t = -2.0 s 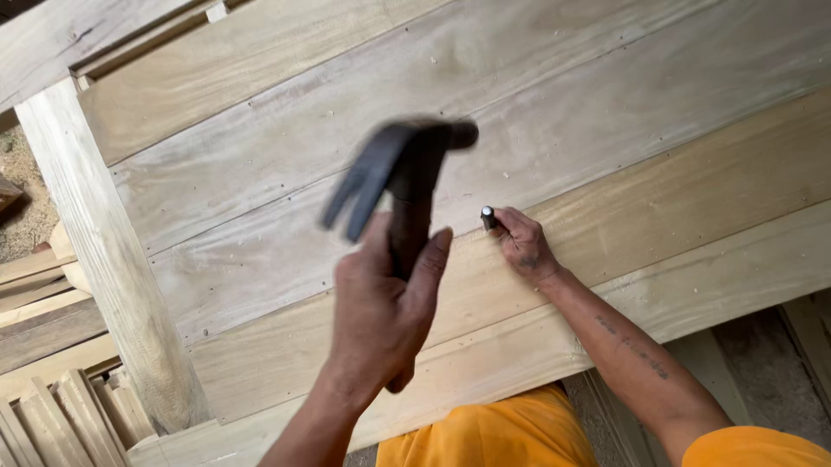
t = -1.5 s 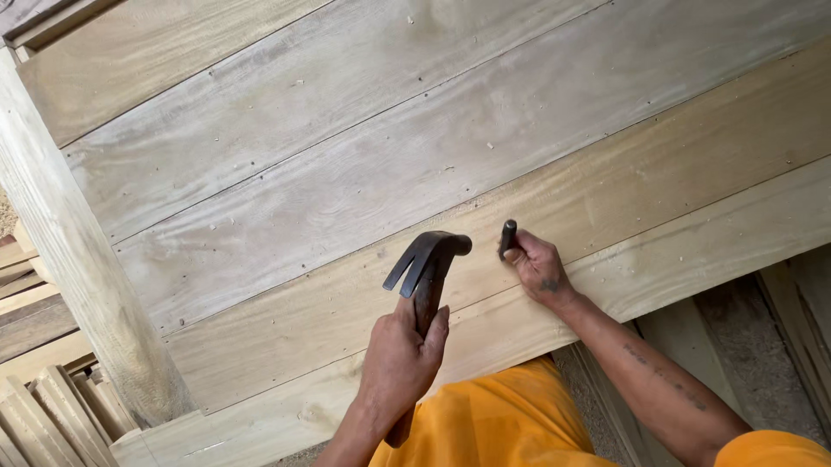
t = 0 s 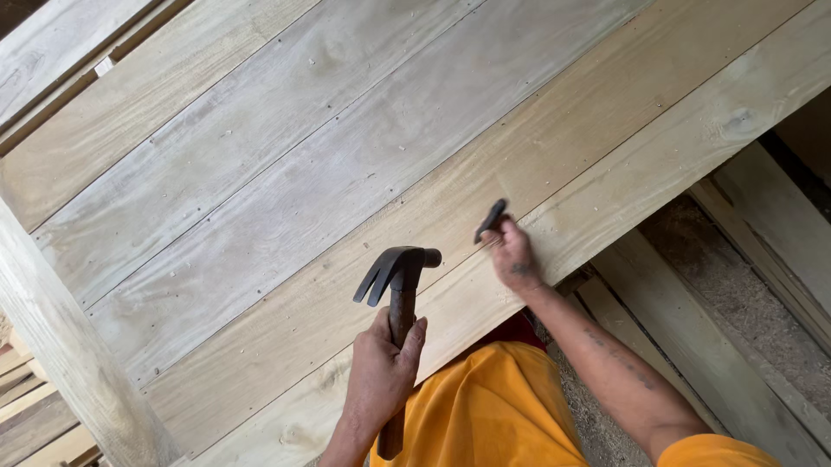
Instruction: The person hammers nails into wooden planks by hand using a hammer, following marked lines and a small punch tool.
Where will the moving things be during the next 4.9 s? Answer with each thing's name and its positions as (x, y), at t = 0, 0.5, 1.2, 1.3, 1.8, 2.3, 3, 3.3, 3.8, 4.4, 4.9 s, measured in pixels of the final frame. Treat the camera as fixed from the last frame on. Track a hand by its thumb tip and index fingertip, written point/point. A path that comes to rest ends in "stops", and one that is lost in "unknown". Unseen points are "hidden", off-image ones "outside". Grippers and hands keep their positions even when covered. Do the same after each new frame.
claw hammer with wooden handle: (401, 314) (450, 244) (408, 162) (484, 204) (439, 284) (559, 110) (566, 20) (531, 161) (495, 64) outside (496, 72)
dark metal nail punch: (491, 219) (514, 195) (510, 205) (505, 211) (616, 146) (593, 137) (592, 142) (618, 106) (535, 68) (533, 74) (543, 41)
left hand: (424, 323)/(413, 339) (478, 264)/(464, 283) (499, 203)/(483, 212) (516, 224)/(497, 227) (461, 291)/(451, 310) (594, 134)/(573, 156) (665, 42)/(656, 67) (561, 178)/(548, 195) (530, 80)/(518, 102) outside/(524, 8) (524, 91)/(513, 107)
right hand: (483, 232)/(481, 230) (515, 203)/(512, 197) (513, 208)/(504, 200) (510, 209)/(507, 206) (592, 158)/(597, 148) (593, 145)/(587, 138) (594, 146)/(589, 133) (601, 122)/(595, 116) (538, 79)/(533, 65) (541, 80)/(534, 62) (542, 53)/(534, 46)

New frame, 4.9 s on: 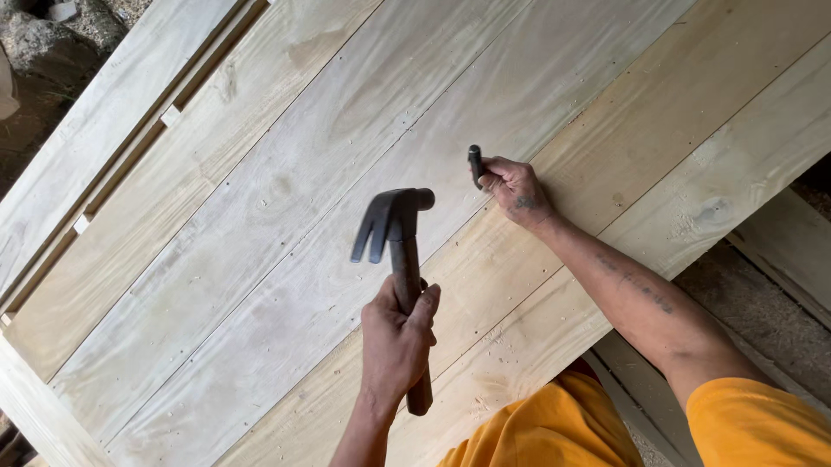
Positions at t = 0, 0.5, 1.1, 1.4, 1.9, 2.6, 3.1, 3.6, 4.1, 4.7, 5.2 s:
claw hammer with wooden handle: (405, 270) (149, 319) (320, 246) (448, 294) (480, 284) (573, 235) (562, 234) (600, 218) (584, 216) (574, 245) (536, 198)
dark metal nail punch: (476, 165) (456, 180) (457, 189) (502, 177) (723, 208) (687, 173) (648, 144) (719, 175) (720, 166) (610, 175) (610, 183)
left hand: (435, 290)/(429, 302) (270, 323)/(274, 338) (407, 256)/(396, 241) (476, 313)/(471, 309) (495, 278)/(500, 289) (596, 252)/(559, 209) (582, 250)/(539, 197) (624, 246)/(583, 202) (621, 262)/(585, 228) (596, 266)/(562, 214) (569, 249)/(524, 185)
right hand: (477, 178)/(469, 170) (472, 185)/(453, 175) (464, 191)/(454, 178) (499, 187)/(491, 188) (701, 207)/(713, 196) (663, 189)/(663, 181) (634, 165)/(630, 161) (696, 173)/(696, 166) (698, 178)/(695, 167) (611, 188)/(608, 183) (614, 195)/(606, 191)

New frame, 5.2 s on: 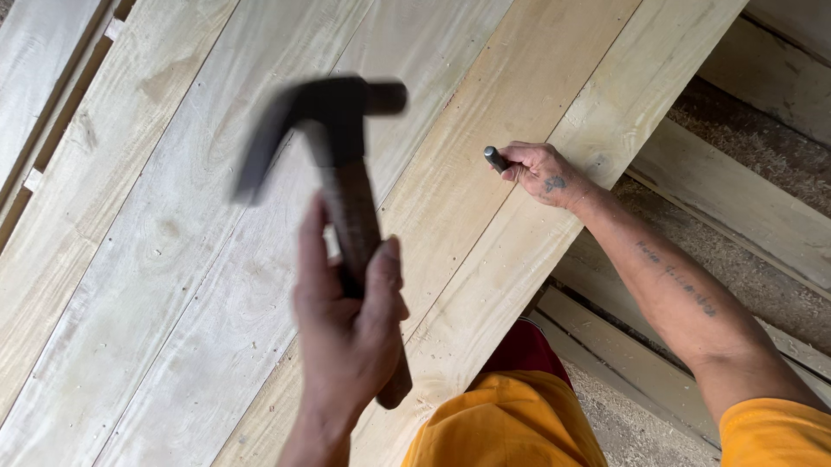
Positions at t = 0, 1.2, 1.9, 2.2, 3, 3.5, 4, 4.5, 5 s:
claw hammer with wooden handle: (348, 201) (372, 177) (315, 374) (291, 335) outside (55, 139) (137, 199) outside outside
dark metal nail punch: (497, 161) (492, 166) (346, 127) (254, 114) (255, 130) (253, 134) (250, 109) (244, 120) (247, 123)
left hand: (389, 248)/(338, 190) (439, 219)/(416, 201) (335, 396)/(330, 390) (303, 353)/(281, 335) (111, 193)/outside (116, 171)/(91, 176) (166, 223)/(169, 227) outside outside
right hand: (503, 172)/(495, 169) (500, 177)/(493, 167) (338, 142)/(340, 135) (253, 130)/(256, 124) (256, 144)/(252, 135) (261, 142)/(246, 129) (247, 124)/(246, 116) (243, 134)/(238, 123) (249, 135)/(244, 125)

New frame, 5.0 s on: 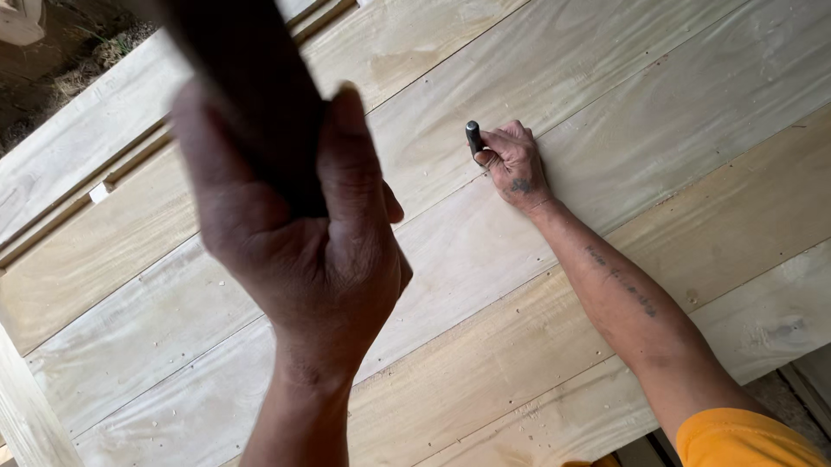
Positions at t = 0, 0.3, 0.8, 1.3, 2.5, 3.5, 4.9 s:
claw hammer with wooden handle: (253, 84) (411, 174) (355, 124) outside hidden (591, 380) outside
dark metal nail punch: (475, 139) (482, 134) (417, 28) (414, 49) (627, 424) (817, 225) (789, 243)
left hand: (357, 141)/(320, 123) (423, 199)/(396, 169) (376, 166)/(328, 113) (312, 39)/outside unknown
right hand: (471, 151)/(470, 139) (475, 146)/(478, 135) (415, 46)/(408, 39) (416, 58)/(409, 46) (611, 429)/(606, 420) (807, 236)/(803, 226) (788, 245)/(786, 236)

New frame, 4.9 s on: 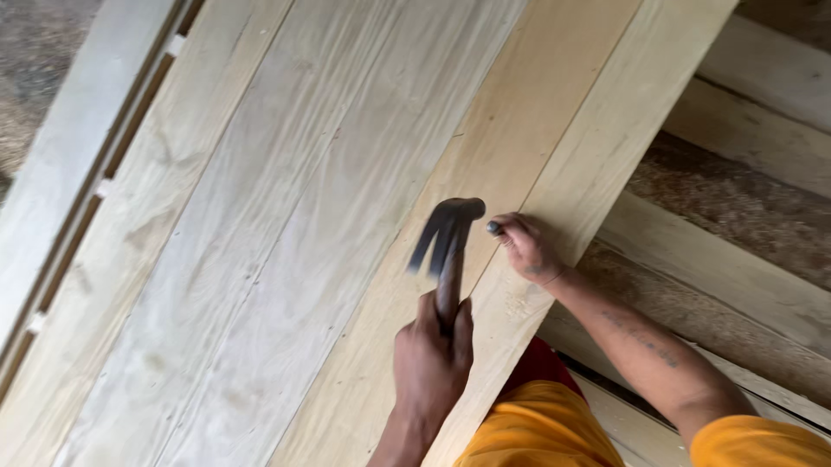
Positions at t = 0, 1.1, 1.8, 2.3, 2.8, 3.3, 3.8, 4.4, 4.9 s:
claw hammer with wooden handle: (448, 270) (118, 260) (361, 208) (328, 268) (360, 221) (351, 223) (341, 308) outside (92, 117)
dark metal nail punch: (497, 230) (422, 170) (416, 173) (405, 169) (408, 166) (398, 176) (333, 107) (320, 118) (312, 112)
left hand: (467, 306)/(452, 307) (295, 293)/(293, 301) (375, 232)/(370, 231) (358, 296)/(357, 290) (371, 251)/(369, 256) (361, 254)/(363, 255) (360, 326)/(329, 312) (104, 220)/outside (154, 196)/(77, 156)
right hand: (497, 231)/(492, 225) (430, 175)/(421, 173) (427, 173)/(419, 165) (410, 176)/(407, 170) (419, 176)/(406, 168) (412, 179)/(404, 173) (336, 121)/(334, 115) (331, 127)/(319, 119) (330, 127)/(318, 118)

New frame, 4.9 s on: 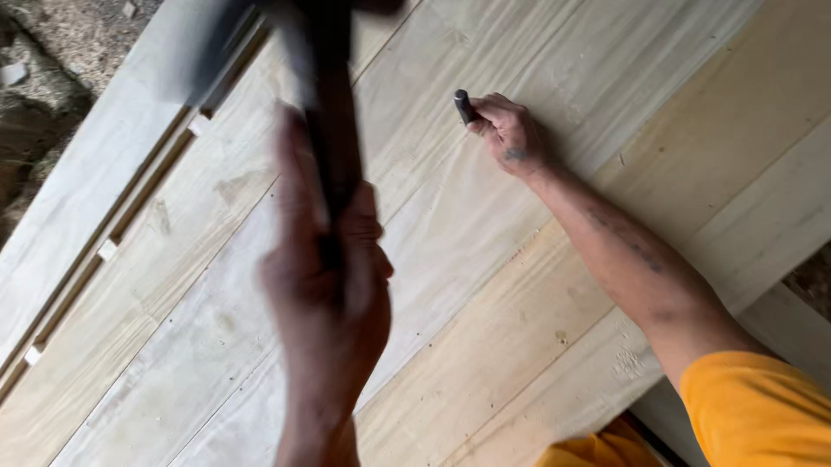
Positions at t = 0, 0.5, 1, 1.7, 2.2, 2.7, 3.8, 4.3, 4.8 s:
claw hammer with wooden handle: (325, 110) (417, 186) (367, 184) (388, 166) (416, 155) (339, 175) (86, 40) (401, 310) (469, 419)
dark metal nail punch: (465, 108) (475, 118) (456, 105) (453, 120) (454, 111) (382, 22) (370, 31) (451, 18) (642, 439)
left hand: (364, 221)/(294, 157) (431, 221)/(394, 174) (391, 228)/(339, 176) (406, 200)/(352, 143) (433, 209)/(397, 163) (362, 215)/(319, 179) (221, 37)/outside (431, 300)/(419, 295) (476, 434)/(460, 416)
right hand: (479, 129)/(471, 117) (477, 131)/(476, 118) (459, 116)/(457, 109) (462, 127)/(455, 113) (456, 126)/(456, 113) (384, 36)/(381, 30) (382, 49)/(378, 38) (439, 46)/(439, 60) (616, 442)/(619, 444)

